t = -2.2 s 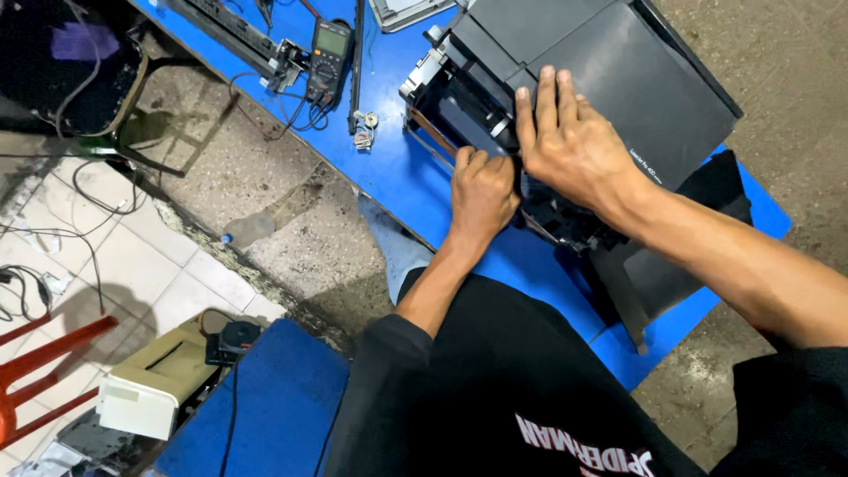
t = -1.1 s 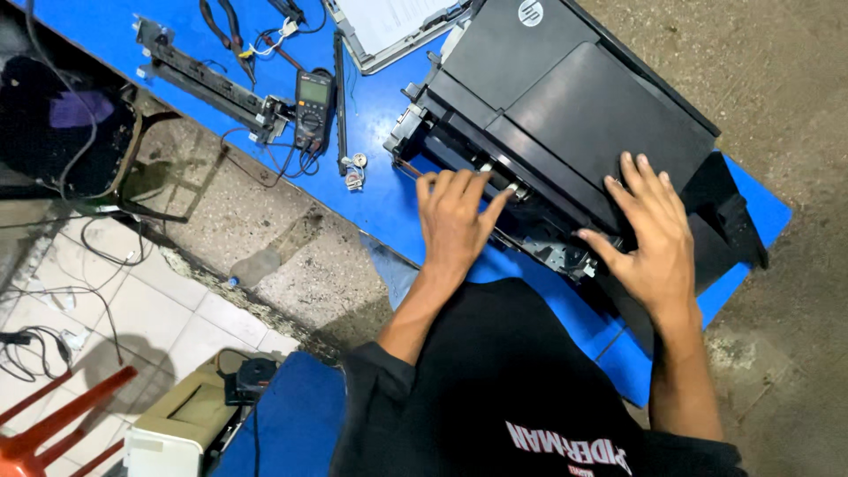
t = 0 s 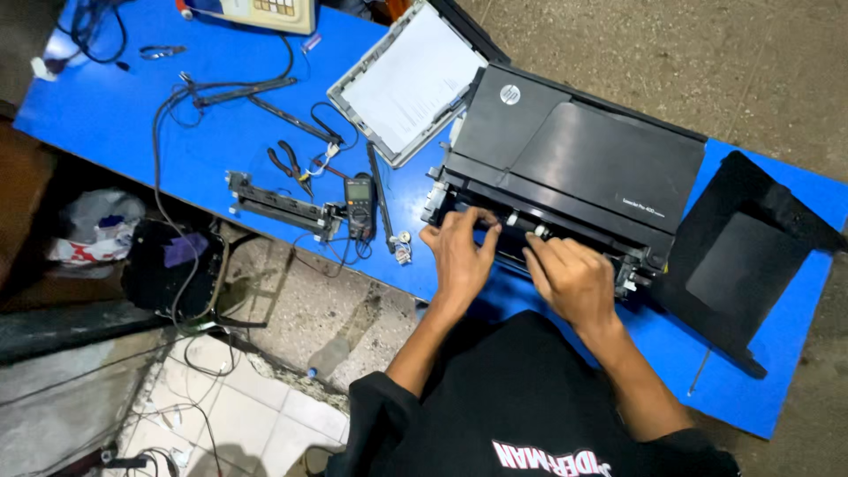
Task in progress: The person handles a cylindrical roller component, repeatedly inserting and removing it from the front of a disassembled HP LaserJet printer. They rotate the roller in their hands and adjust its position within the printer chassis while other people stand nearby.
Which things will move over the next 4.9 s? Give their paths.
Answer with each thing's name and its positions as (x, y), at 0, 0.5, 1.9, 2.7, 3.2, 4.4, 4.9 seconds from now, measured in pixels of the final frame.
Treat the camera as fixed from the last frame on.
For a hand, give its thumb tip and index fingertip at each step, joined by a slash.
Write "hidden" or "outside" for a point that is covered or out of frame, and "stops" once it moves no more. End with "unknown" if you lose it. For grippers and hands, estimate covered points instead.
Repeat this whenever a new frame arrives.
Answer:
left hand: (498, 227)/(492, 223) (508, 241)/(500, 229) (484, 208)/(483, 199) (490, 229)/(482, 213) (529, 260)/(503, 229) (526, 258)/(499, 232) (501, 263)/(478, 225)
right hand: (526, 251)/(529, 229) (527, 238)/(521, 215) (518, 235)/(520, 212) (527, 239)/(510, 206) (502, 257)/(508, 210) (505, 262)/(514, 258) (501, 255)/(500, 224)

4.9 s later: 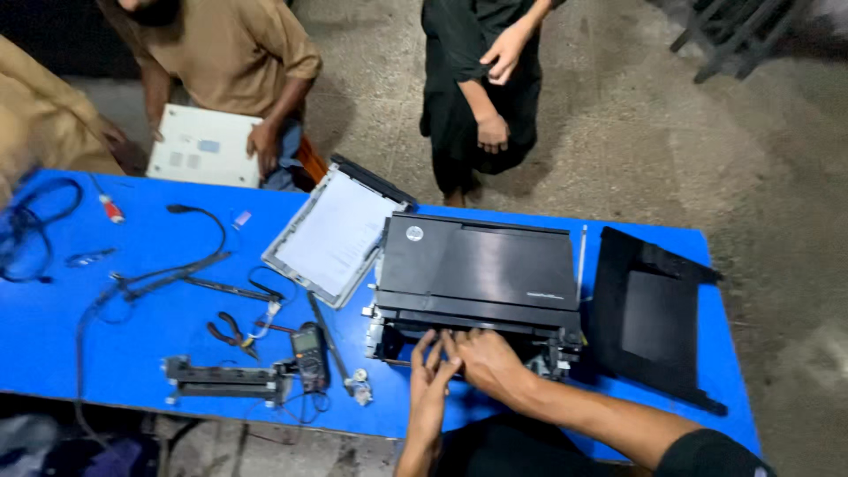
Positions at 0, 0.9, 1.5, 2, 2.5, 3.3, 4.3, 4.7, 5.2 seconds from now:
black roller with white ends: hidden (477, 330) (458, 325) (466, 321) (456, 327) (448, 321) (463, 322) stops
left hand: (453, 360)/(428, 331) (424, 334)/(432, 316) (427, 331)/(438, 316) (430, 334)/(443, 314) (433, 339)/(438, 312) (434, 340)/(433, 310) (432, 341)/(430, 311) (437, 352)/(421, 315) (435, 360)/(428, 317)
right hand: (455, 353)/(447, 325) (473, 364)/(469, 346) (473, 404)/(466, 389) (455, 347)/(450, 339) (451, 321)/(430, 311) (448, 329)/(422, 326) (482, 340)/(447, 331) (475, 340)/(443, 343) (476, 342)/(448, 347)

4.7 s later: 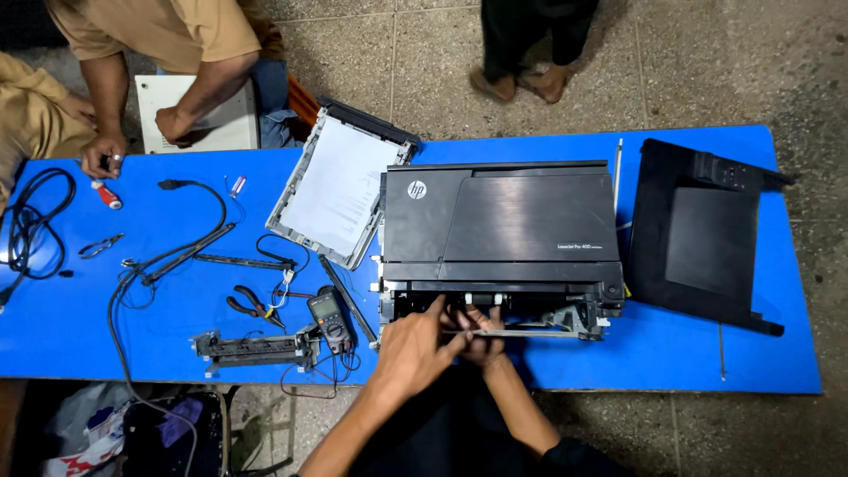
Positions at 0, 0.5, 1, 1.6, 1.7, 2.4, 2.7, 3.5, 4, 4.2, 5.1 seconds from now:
left hand: (460, 341)/(437, 298) (459, 346)/(446, 294) (455, 341)/(448, 296) (454, 325)/(444, 296) (451, 325)/(442, 296) (454, 331)/(447, 295) (458, 336)/(453, 295) (449, 297)/(450, 319) (451, 301)/(454, 316) stops
right hand: (502, 305)/(467, 313) (503, 308)/(473, 319) (510, 311)/(466, 309) (501, 309)/(465, 322) (498, 308)/(458, 313) (507, 309)/(468, 314) (511, 312)/(468, 306) (510, 314)/(451, 307) (509, 320)/(454, 305) (510, 315)/(450, 303) (504, 322)/(436, 300)

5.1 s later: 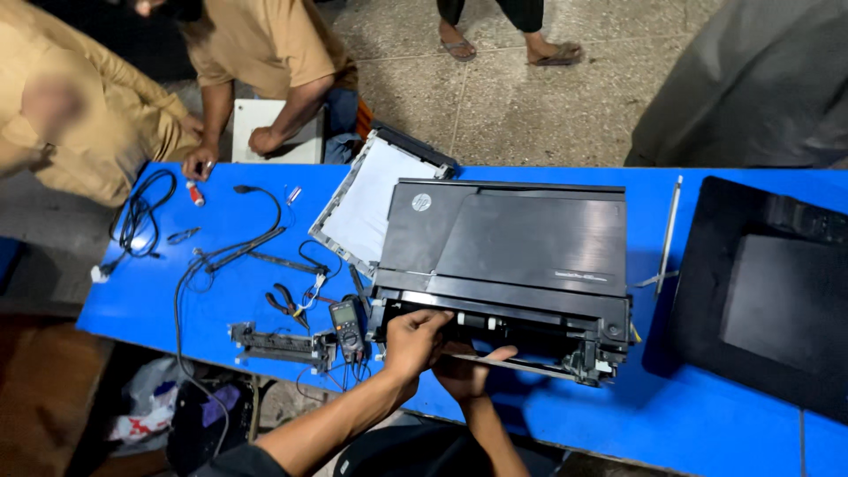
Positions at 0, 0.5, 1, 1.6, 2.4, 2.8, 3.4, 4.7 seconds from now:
black roller with white ends: (476, 321) (477, 316) (480, 319) (488, 327) (496, 315) (494, 312) (488, 310) (481, 309)
left hand: (448, 312)/(450, 328) (449, 307)/(450, 324) (450, 324)/(455, 316) (454, 336)/(460, 324) (477, 314)/(474, 325) (470, 301)/(469, 309) (472, 302)/(464, 303) (466, 315)/(464, 307)
right hand: (514, 352)/(447, 317) (515, 342)/(445, 313) (507, 340)/(446, 316) (497, 330)/(449, 316) (510, 393)/(506, 372) outside/(525, 427) (497, 323)/(492, 315) (487, 322)/(492, 315)

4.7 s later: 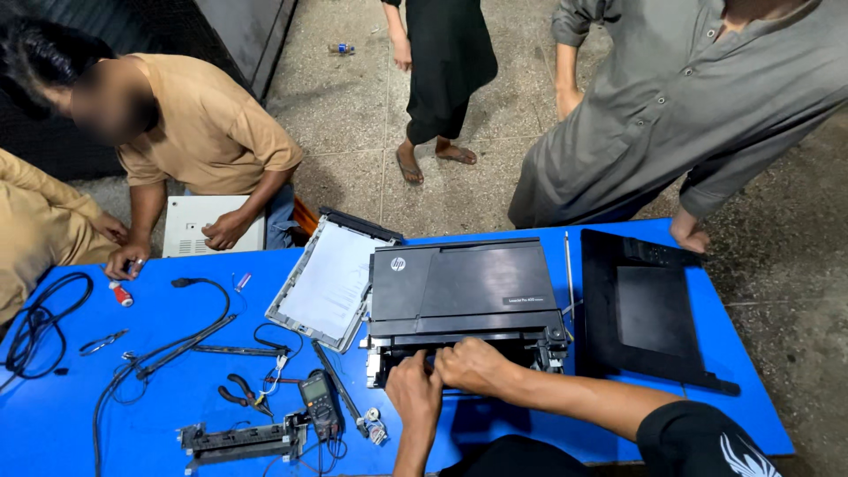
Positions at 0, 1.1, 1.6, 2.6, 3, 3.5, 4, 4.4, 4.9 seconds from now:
black roller with white ends: (443, 354) (459, 348) (459, 350) (462, 344) stops
left hand: (431, 361)/(428, 355) (443, 353)/(433, 356) (444, 352)/(431, 347) (437, 344)/(435, 347) (443, 349)/(438, 343) stops
right hand: (449, 366)/(452, 359) (486, 352)/(482, 338) (473, 360)/(453, 342) (473, 379)/(474, 368) stops

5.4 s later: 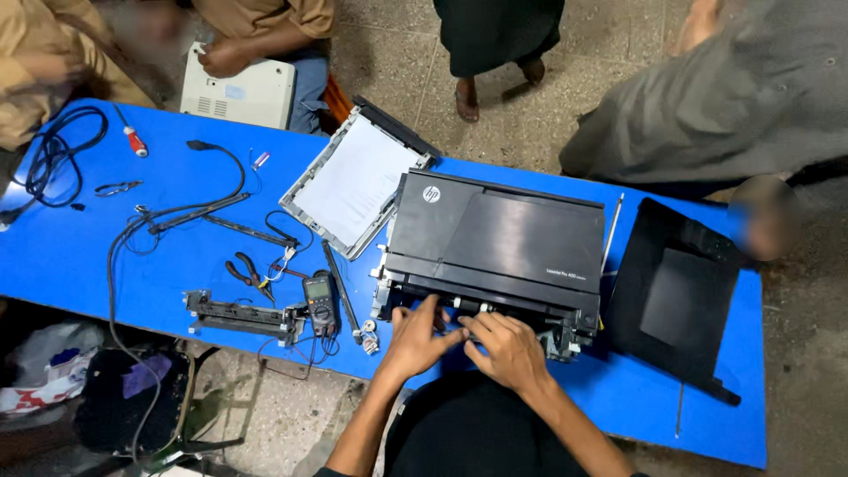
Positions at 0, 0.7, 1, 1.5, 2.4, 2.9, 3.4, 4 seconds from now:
left hand: (464, 335)/(444, 312) (460, 328)/(444, 301) (457, 336)/(445, 301) (456, 308)/(445, 301) (450, 305)/(439, 305) (451, 319)/(454, 305) (450, 318)/(452, 303) (460, 332)/(448, 316)
right hand: (466, 342)/(465, 319) (460, 331)/(456, 297) (461, 340)/(464, 330) (462, 345)/(465, 333) (464, 358)/(463, 338) (465, 358)/(465, 342) (466, 352)/(465, 337) (464, 344)/(463, 328)

